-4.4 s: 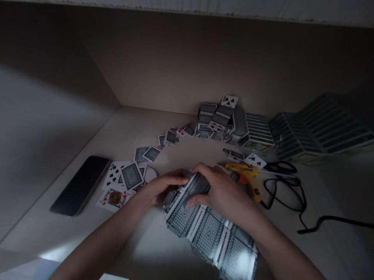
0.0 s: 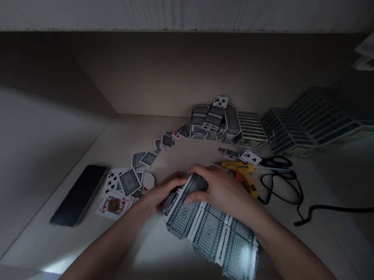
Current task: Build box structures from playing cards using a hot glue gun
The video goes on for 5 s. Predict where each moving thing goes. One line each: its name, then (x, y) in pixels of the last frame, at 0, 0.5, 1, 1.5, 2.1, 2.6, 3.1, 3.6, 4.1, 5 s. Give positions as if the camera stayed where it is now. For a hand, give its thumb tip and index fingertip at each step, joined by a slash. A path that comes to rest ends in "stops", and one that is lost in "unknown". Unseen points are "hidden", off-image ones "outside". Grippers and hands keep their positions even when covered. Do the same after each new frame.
glued playing-card box structure: (210, 227) (210, 227) (210, 227) (210, 227) (211, 226) (211, 228) (202, 224) (201, 223) stops
right hand: (184, 199)/(187, 180) (185, 199)/(186, 181) (184, 198)/(187, 180) (184, 197)/(188, 182) (185, 196)/(188, 182) (185, 206)/(186, 181) (193, 212)/(187, 170) (196, 194)/(188, 169) (210, 170)/(188, 164) (207, 177)/(187, 166)

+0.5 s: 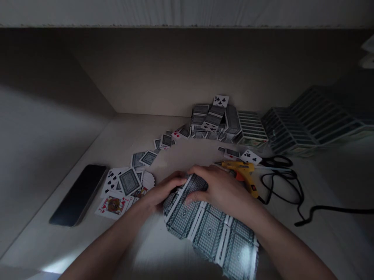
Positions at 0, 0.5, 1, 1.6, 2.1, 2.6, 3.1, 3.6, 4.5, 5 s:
glued playing-card box structure: (210, 227) (210, 227) (210, 227) (211, 227) (211, 228) (202, 225) (201, 224) stops
right hand: (185, 199)/(186, 181) (184, 198)/(187, 180) (184, 197)/(188, 182) (185, 196)/(188, 182) (185, 206)/(186, 181) (193, 212)/(187, 170) (196, 195)/(188, 169) (210, 170)/(188, 165) (207, 178)/(187, 166) (201, 184)/(188, 167)

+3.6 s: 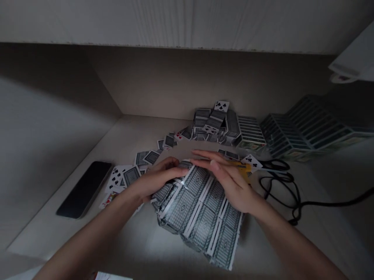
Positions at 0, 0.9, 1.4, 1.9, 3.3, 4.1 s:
left hand: (192, 170)/(184, 169) (190, 171)/(185, 170) (191, 170)/(186, 170) (191, 174)/(192, 168) (195, 167)/(190, 167) (193, 167)/(189, 166)
right hand: (210, 166)/(190, 161) (207, 173)/(189, 163) (202, 179)/(190, 164) (196, 185)/(186, 174) (213, 148)/(210, 156) (207, 164)/(203, 158)

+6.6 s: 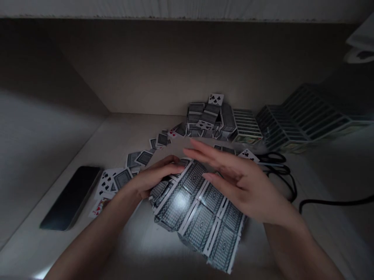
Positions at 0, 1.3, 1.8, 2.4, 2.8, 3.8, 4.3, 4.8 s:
glued playing-card box structure: (198, 214) (202, 222) (203, 225) (203, 224) (203, 224) (202, 223) (202, 224) (203, 226)
left hand: (186, 169)/(188, 168) (187, 177)/(188, 169) (186, 181)/(185, 174) (186, 180)/(185, 175) (187, 180)/(186, 173) (188, 179)/(187, 173) (186, 178)/(185, 172) (185, 180)/(185, 175)
right hand: (207, 176)/(192, 141) (187, 173)/(175, 159) (187, 176)/(175, 164) (185, 176)/(172, 166) (184, 176)/(172, 164) (191, 166)/(179, 162) (183, 174)/(171, 163) (184, 174)/(173, 166)

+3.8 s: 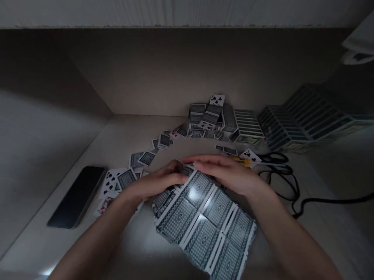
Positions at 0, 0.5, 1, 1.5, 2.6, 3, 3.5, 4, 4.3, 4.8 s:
left hand: (191, 178)/(190, 172) (188, 177)/(187, 172) (188, 179)/(188, 174) (181, 172)/(185, 164) (184, 172)/(189, 161) (186, 172)/(194, 159) (190, 176)/(193, 155) stops
right hand: (193, 165)/(182, 161) (186, 173)/(174, 162) (187, 173)/(176, 166) (185, 175)/(176, 170) (189, 161)/(183, 166) (190, 162)/(187, 156) (193, 159)/(191, 152) (194, 158)/(191, 151) (195, 158)/(192, 151) (194, 158)/(191, 158)

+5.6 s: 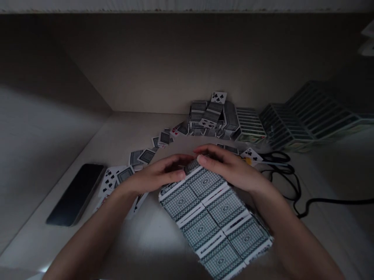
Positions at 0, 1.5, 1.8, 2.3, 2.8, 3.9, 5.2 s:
glued playing-card box structure: (214, 220) (214, 222) (213, 220) (213, 219) (210, 213) (172, 177) (168, 170)
left hand: (186, 174)/(195, 159) (185, 178)/(193, 160) (195, 178)/(198, 160) (192, 175)/(197, 161) (191, 175)/(194, 162) (158, 162)/(162, 132) (163, 201)/(172, 163)
right hand: (197, 158)/(194, 154) (195, 167)/(191, 163) (197, 161)/(189, 163) (196, 159)/(187, 159) (217, 139)/(209, 146) (243, 123)/(242, 137) (216, 140)/(209, 143)

